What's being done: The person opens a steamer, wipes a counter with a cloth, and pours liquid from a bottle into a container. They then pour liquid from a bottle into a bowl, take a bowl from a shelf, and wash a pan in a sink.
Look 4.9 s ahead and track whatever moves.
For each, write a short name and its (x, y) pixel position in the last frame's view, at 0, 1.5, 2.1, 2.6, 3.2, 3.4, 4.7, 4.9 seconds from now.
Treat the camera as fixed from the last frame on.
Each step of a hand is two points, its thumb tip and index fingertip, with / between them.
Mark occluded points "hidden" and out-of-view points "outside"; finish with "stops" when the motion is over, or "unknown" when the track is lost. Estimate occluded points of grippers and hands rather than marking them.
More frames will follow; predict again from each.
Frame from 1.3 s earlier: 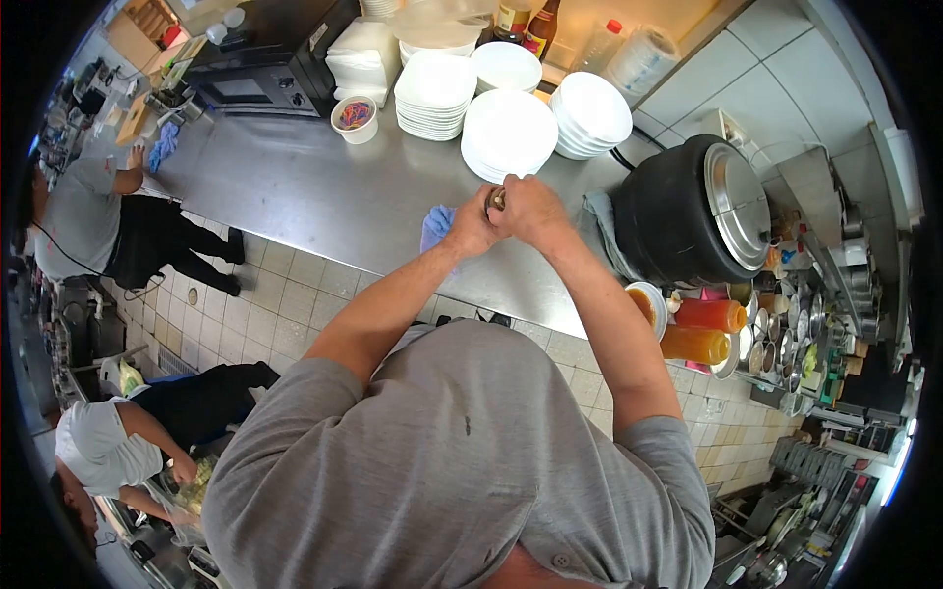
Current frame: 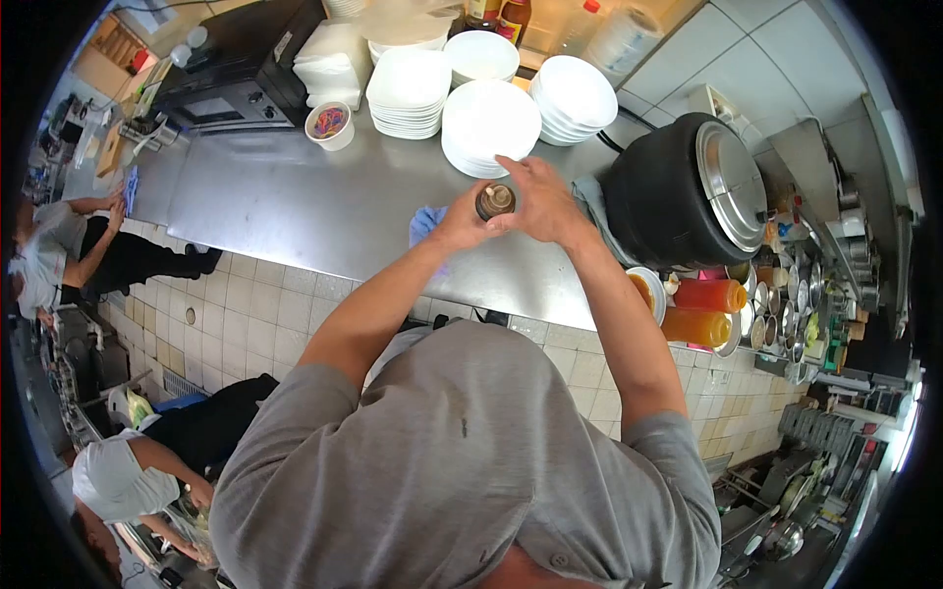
blue wiping cloth: (427, 227) (484, 283) (520, 270) (539, 196) (591, 246) (602, 269) (565, 308) (507, 263)
left hand: (507, 224)/(497, 184) (480, 257)/(474, 257) (518, 283)/(515, 257) (543, 195)/(531, 186) (582, 257)/(599, 236) (590, 278)/(610, 272) (564, 313)/(570, 295) (512, 274)/(522, 248)
right hand: (498, 222)/(502, 168) (520, 280)/(518, 262) (584, 331)/(584, 321) (646, 338)/(642, 328) (653, 355)/(650, 346) (637, 359)/(635, 349) (555, 439)/(557, 434) (559, 469)/(556, 466)

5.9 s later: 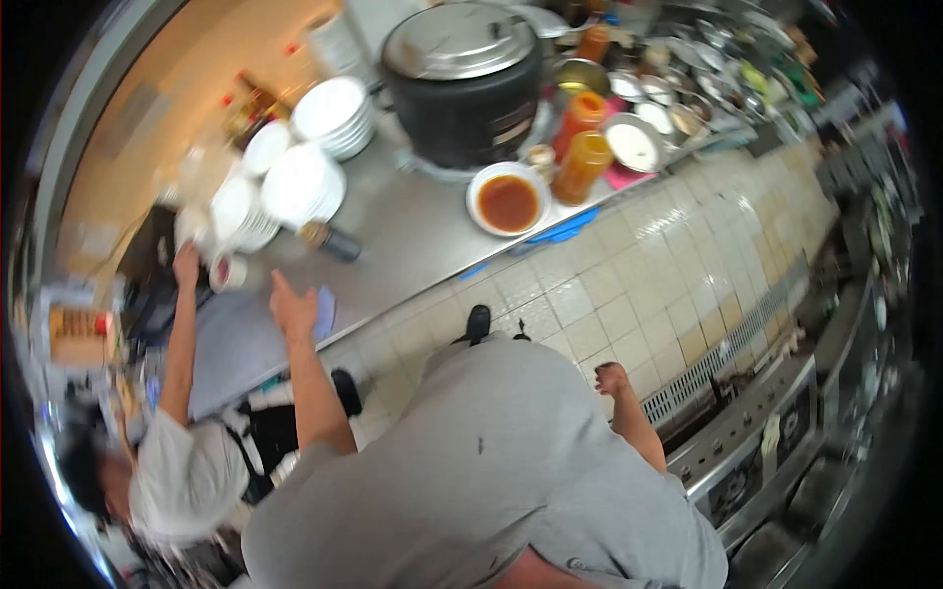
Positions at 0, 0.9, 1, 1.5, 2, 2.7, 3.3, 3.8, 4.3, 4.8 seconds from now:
dark sauce squeeze bottle: (333, 241) (396, 231) (442, 203) (682, 77) (651, 39) (632, 58) stops
left hand: (315, 282)/(283, 268) (411, 204)/(379, 197) (469, 175)/(433, 162) (710, 77)/(690, 53) (676, 46)/(657, 32) (657, 61)/(639, 47) (703, 68)/(697, 66) (721, 100)/(720, 104) (735, 118)/(733, 121) (749, 262)/(744, 273)
right hand: (594, 368)/(592, 369) (662, 355)/(660, 352) (677, 344)/(677, 344) (697, 328)/(693, 334) (731, 295)/(726, 300) (756, 266)/(754, 267) (763, 225)/(764, 231) (766, 128)/(761, 130) (724, 57)/(716, 60) (741, 44)/(741, 47)

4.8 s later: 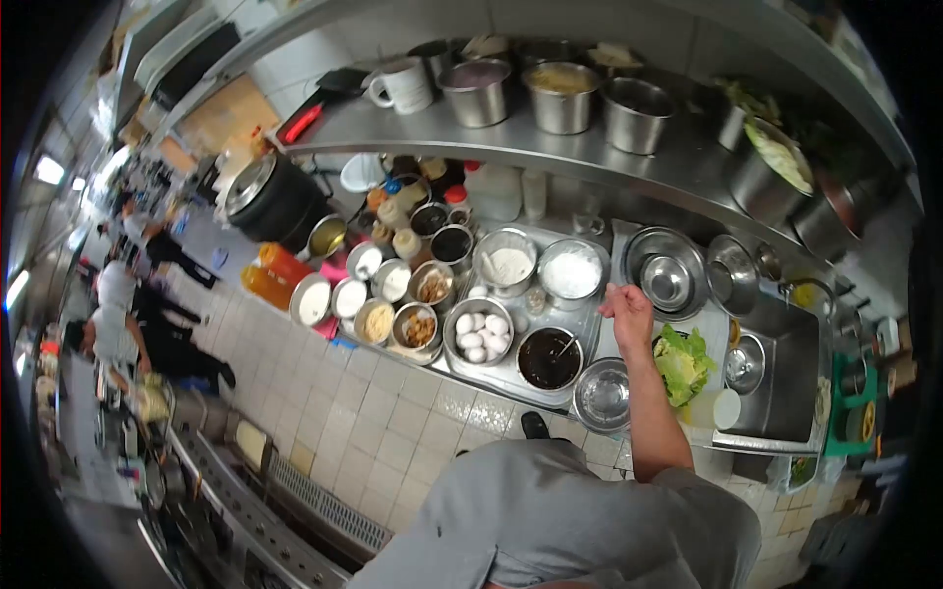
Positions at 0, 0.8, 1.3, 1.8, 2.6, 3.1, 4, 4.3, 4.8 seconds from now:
steel container of yellow minced food: (561, 97) (561, 97) (561, 97) (561, 97) (562, 92) (539, 144) (545, 129) (541, 124) (546, 105)
empty-looking steel container: (637, 115) (654, 112) stops
left hand: (415, 514)/(411, 517) (416, 480)/(414, 480) (404, 497)/(404, 502) (426, 546)/(436, 555) (397, 500)/(396, 499) (408, 503)/(408, 503) stops
right hand: (611, 283)/(611, 289) (647, 130)/(664, 107) (649, 108)/(674, 89) (687, 119)/(698, 112) (571, 124)/(582, 107) (573, 191)/(567, 173) (573, 172)/(570, 154) (571, 169)/(566, 149) (567, 129)/(572, 106)

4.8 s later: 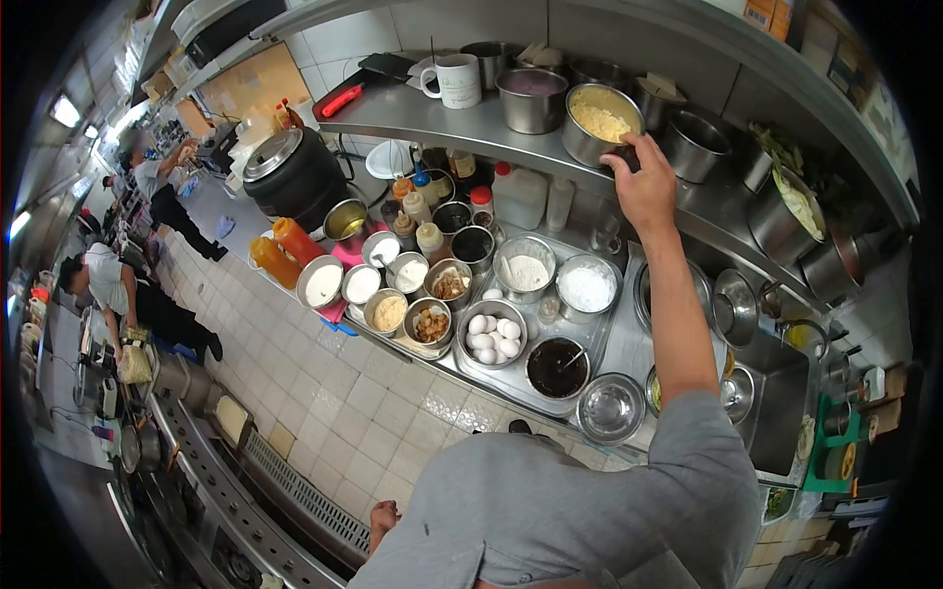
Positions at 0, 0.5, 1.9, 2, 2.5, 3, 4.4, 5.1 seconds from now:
left hand: (394, 498)/(394, 499) (395, 503)/(394, 504) outside outside outside outside outside unknown
right hand: (620, 151)/(628, 130) (618, 149)/(626, 137) (455, 524)/(457, 514) (465, 549)/(467, 542) (430, 512)/(431, 511) outside unknown

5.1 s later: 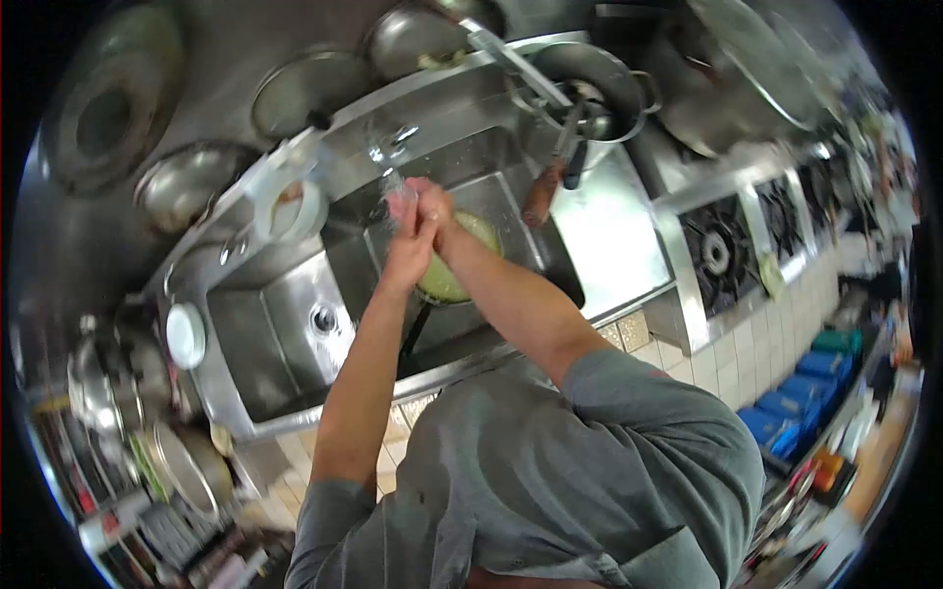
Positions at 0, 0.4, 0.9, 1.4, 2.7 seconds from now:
yellow-green frying pan with black handle: (457, 261) (457, 261) (455, 258) (457, 255) (434, 275)
bamboo scrubbing brush: hidden hidden (528, 287) (528, 261) (431, 288)
left hand: (423, 214)/(417, 199) (431, 199)/(443, 200) (430, 333)/(418, 335) (433, 317)/(425, 325) (408, 341)/(401, 336)
right hand: (411, 179)/(399, 183) (420, 197)/(411, 204) (534, 306)/(538, 303) (563, 281)/(559, 264) (459, 302)/(452, 288)

